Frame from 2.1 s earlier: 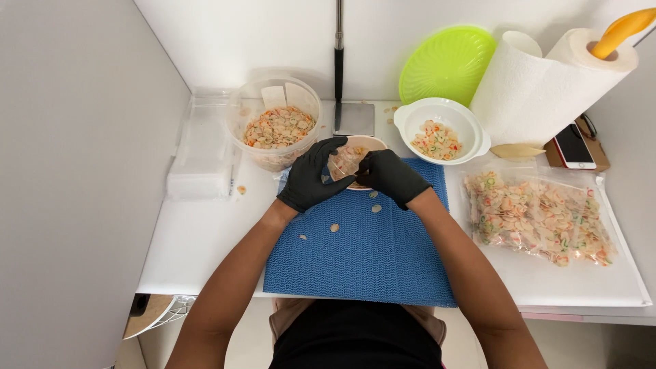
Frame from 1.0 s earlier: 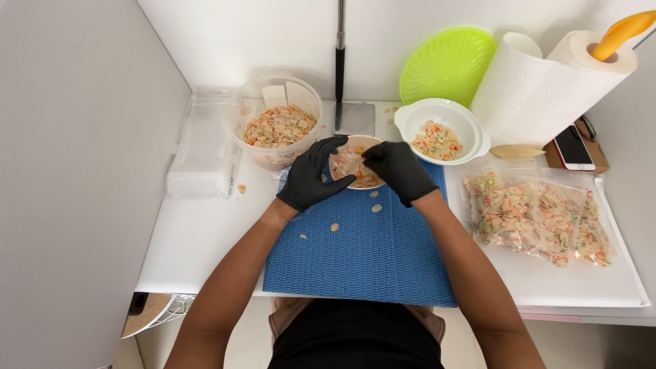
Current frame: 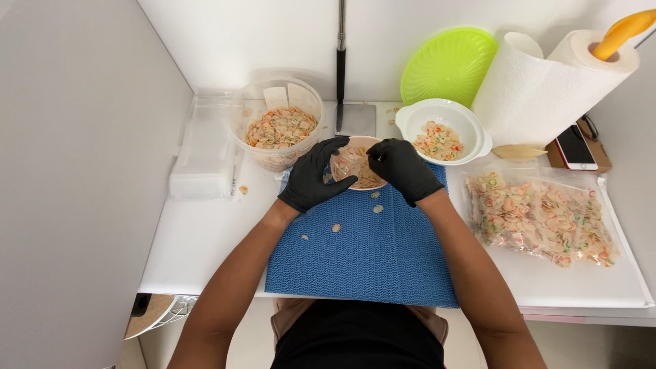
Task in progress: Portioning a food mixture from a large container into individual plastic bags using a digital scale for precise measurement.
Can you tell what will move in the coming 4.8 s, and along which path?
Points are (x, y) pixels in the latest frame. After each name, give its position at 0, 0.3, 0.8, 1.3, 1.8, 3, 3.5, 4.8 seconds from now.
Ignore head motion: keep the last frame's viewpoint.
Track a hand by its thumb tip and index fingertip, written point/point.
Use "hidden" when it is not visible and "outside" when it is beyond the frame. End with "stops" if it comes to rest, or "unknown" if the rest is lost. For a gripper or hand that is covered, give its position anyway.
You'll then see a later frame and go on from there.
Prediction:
right hand: (367, 161)/(371, 156) (361, 152)/(357, 142) (374, 152)/(376, 143) (365, 167)/(367, 160) (365, 162)/(366, 154) (363, 147)/(366, 143) (367, 159)/(367, 153) (370, 163)/(376, 157)

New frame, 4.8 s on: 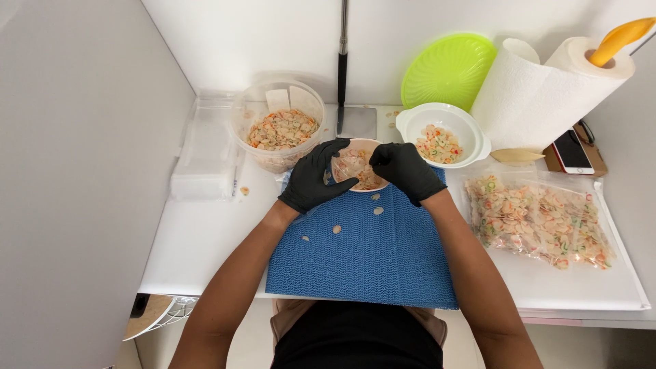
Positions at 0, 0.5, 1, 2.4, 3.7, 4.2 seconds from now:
right hand: (370, 166)/(376, 160) (371, 161)/(368, 152) (361, 164)/(364, 160) (363, 144)/(367, 145) (359, 171)/(360, 165) (369, 162)/(371, 156)

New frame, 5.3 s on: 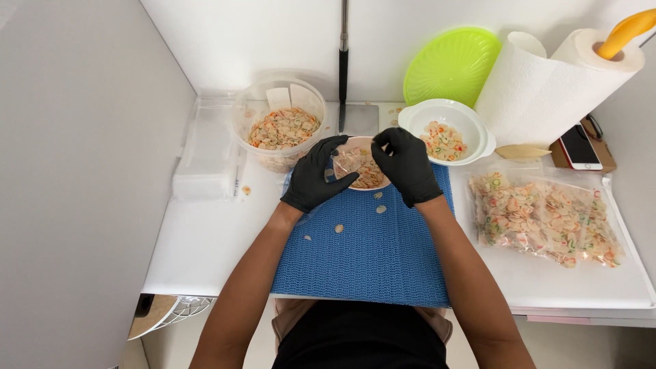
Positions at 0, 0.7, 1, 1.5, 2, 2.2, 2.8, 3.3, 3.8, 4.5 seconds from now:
right hand: (368, 149)/(372, 144) (363, 167)/(365, 164) (367, 142)/(371, 141) (356, 173)/(359, 167) (368, 164)/(369, 156) (368, 159)/(374, 151) (371, 147)/(379, 139) (369, 140)/(369, 132) (362, 165)/(365, 159) (363, 165)/(366, 159)

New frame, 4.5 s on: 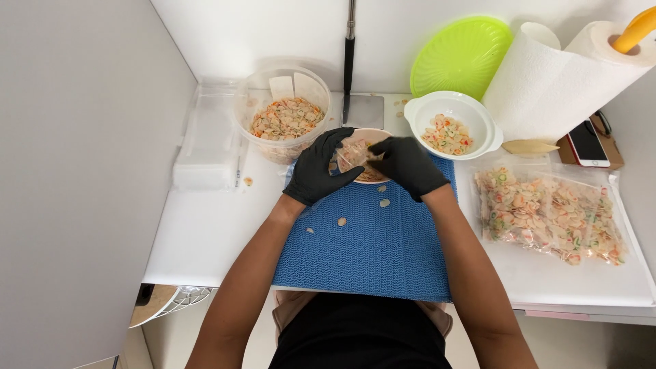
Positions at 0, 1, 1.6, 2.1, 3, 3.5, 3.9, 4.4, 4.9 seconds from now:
left hand: (365, 168)/(351, 126) (365, 167)/(351, 127) (364, 167)/(352, 127) (365, 167)/(351, 126) (366, 173)/(353, 126) (366, 183)/(352, 129) (369, 168)/(353, 131) (364, 163)/(350, 124) (366, 168)/(351, 125)
right hand: (368, 157)/(370, 151) (369, 156)/(367, 147) (370, 154)/(375, 148) (373, 148)/(376, 142) (363, 166)/(365, 159) (374, 138)/(377, 135) (361, 147)/(360, 139) (358, 164)/(362, 160) (368, 139)/(368, 133)

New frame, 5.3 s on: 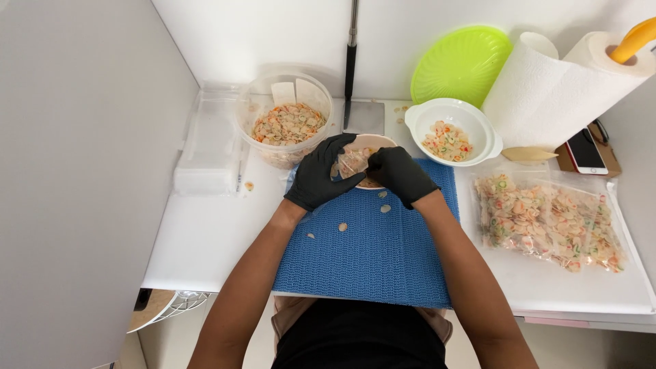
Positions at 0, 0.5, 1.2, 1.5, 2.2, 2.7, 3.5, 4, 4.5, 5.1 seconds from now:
right hand: (363, 170)/(366, 163) (369, 154)/(375, 144) (373, 136)/(376, 130) (359, 171)/(363, 162) (363, 145)/(365, 133) (358, 171)/(361, 164) (374, 146)/(379, 136) (366, 169)/(367, 157) (370, 159)/(373, 153) (371, 154)/(372, 145)

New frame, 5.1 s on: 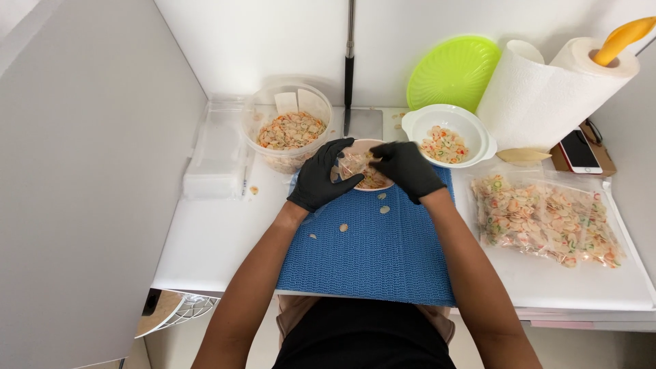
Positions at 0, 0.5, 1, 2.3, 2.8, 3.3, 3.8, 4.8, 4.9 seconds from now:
right hand: (370, 160)/(371, 151) (374, 156)/(374, 150) (363, 176)/(365, 166) (372, 152)/(375, 147) (367, 171)/(370, 167) (375, 146)/(377, 143) (375, 150)/(375, 147) (363, 179)/(366, 172) (363, 178)/(365, 172)

